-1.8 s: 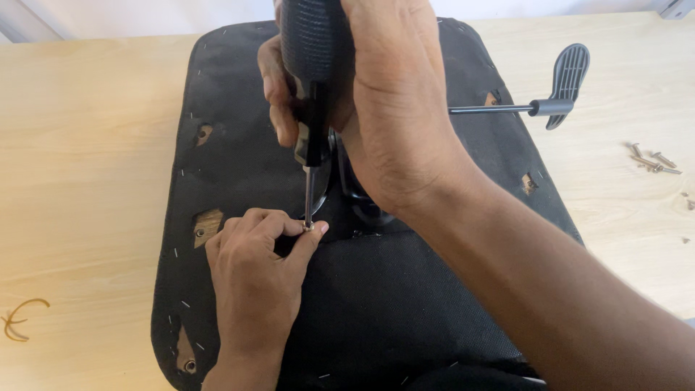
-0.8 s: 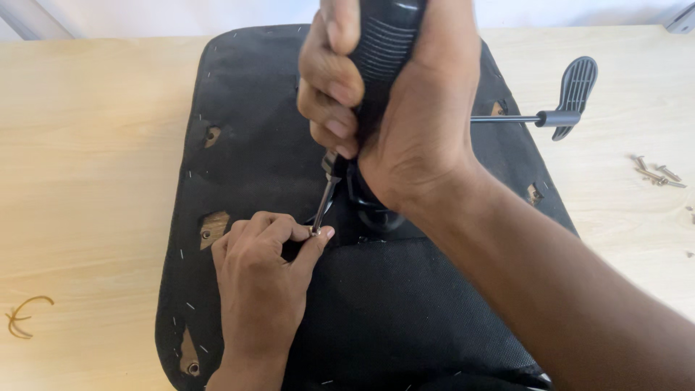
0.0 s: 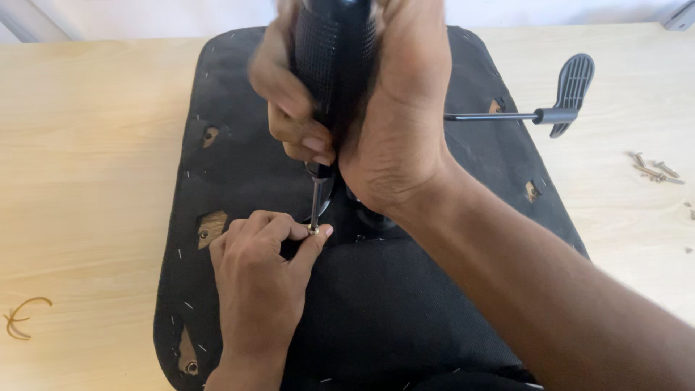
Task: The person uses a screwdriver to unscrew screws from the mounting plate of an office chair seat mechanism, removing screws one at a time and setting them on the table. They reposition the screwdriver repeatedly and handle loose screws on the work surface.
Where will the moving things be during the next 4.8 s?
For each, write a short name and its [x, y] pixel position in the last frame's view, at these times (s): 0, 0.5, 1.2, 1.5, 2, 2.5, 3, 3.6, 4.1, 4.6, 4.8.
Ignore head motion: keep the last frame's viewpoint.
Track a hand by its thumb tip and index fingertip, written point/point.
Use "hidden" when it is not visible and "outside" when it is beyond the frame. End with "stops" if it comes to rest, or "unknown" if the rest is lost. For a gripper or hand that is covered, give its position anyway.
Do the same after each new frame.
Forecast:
black-handled screwdriver: [329, 103] [328, 110] [419, 93] [500, 81] [609, 176] [538, 311] [520, 253] [650, 283] [603, 281] [622, 250] [692, 227]
metal screw: [314, 230] [318, 231] [280, 213] [292, 222] [299, 223] [372, 240] [459, 258] [562, 217] hidden hidden hidden
left hand: [325, 231]/[305, 237] [329, 233]/[309, 238] [296, 212]/[290, 213] [302, 218]/[301, 213] [305, 226]/[306, 218] [373, 246]/[366, 230] [473, 270]/[469, 246] [507, 254]/[503, 229] [499, 246]/[500, 237] stops
right hand: outside/[310, 104] outside/[290, 98] outside/[482, 38] outside/[576, 31] [564, 56]/[549, 102] [438, 225]/[449, 262] [482, 257]/[484, 258] [589, 223]/[584, 228] [560, 216]/[562, 227] [588, 181]/[601, 179] [645, 163]/[658, 157]

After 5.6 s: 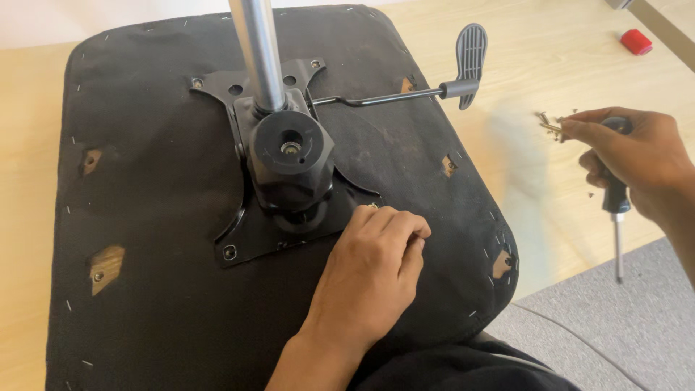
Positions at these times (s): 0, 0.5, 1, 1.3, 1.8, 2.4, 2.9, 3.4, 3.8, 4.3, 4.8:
black-handled screwdriver: [616, 190] [560, 240] [415, 250] [398, 259] [363, 277] [357, 273] [388, 262] [355, 164] [338, 147] [290, 138] [269, 140]
metal screw: [553, 127] [464, 205] [354, 262] [339, 267] [187, 253] [225, 256] [229, 256] [218, 253] [224, 248] [227, 247] [230, 246]
left hand: [423, 242]/[424, 234] [422, 263]/[406, 215] [372, 275]/[346, 245] [342, 281]/[330, 261] [194, 259]/[187, 247] [222, 259]/[217, 240] [237, 262]/[227, 247] [225, 258]/[208, 223] [222, 257]/[205, 221] [229, 255]/[216, 230] [230, 256]/[224, 231]
right hand: [572, 133]/[576, 134] [493, 210]/[476, 200] [368, 273]/[366, 256] [343, 277]/[343, 261] [315, 304]/[333, 287] [304, 300]/[331, 290] [274, 224]/[313, 250] [349, 2]/[349, 91] [431, 2]/[365, 95] [437, 3]/[316, 130] [357, 2]/[283, 121]

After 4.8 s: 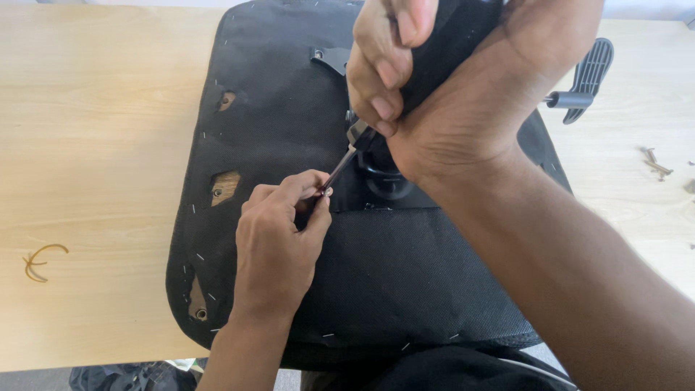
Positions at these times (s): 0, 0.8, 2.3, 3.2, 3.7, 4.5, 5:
black-handled screwdriver: [413, 87] [363, 76] [361, 68] [366, 69] [338, 65] [369, 73] [354, 75]
left hand: [325, 200]/[324, 178] [334, 200]/[326, 193] [335, 199]/[324, 199] [338, 198]/[323, 199] stops
right hand: outside/[429, 72] outside/[351, 47] outside/[321, 55] outside/[324, 56] outside/[309, 62] outside/[340, 66] outside/[323, 61]

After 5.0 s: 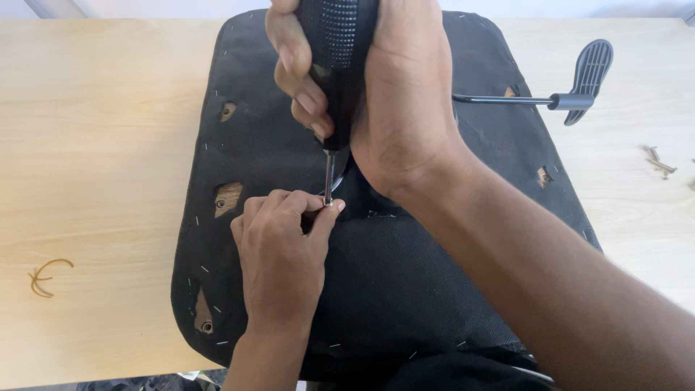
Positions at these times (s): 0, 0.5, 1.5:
right hand: outside/[309, 71] [398, 0]/[303, 78] outside/[304, 71]

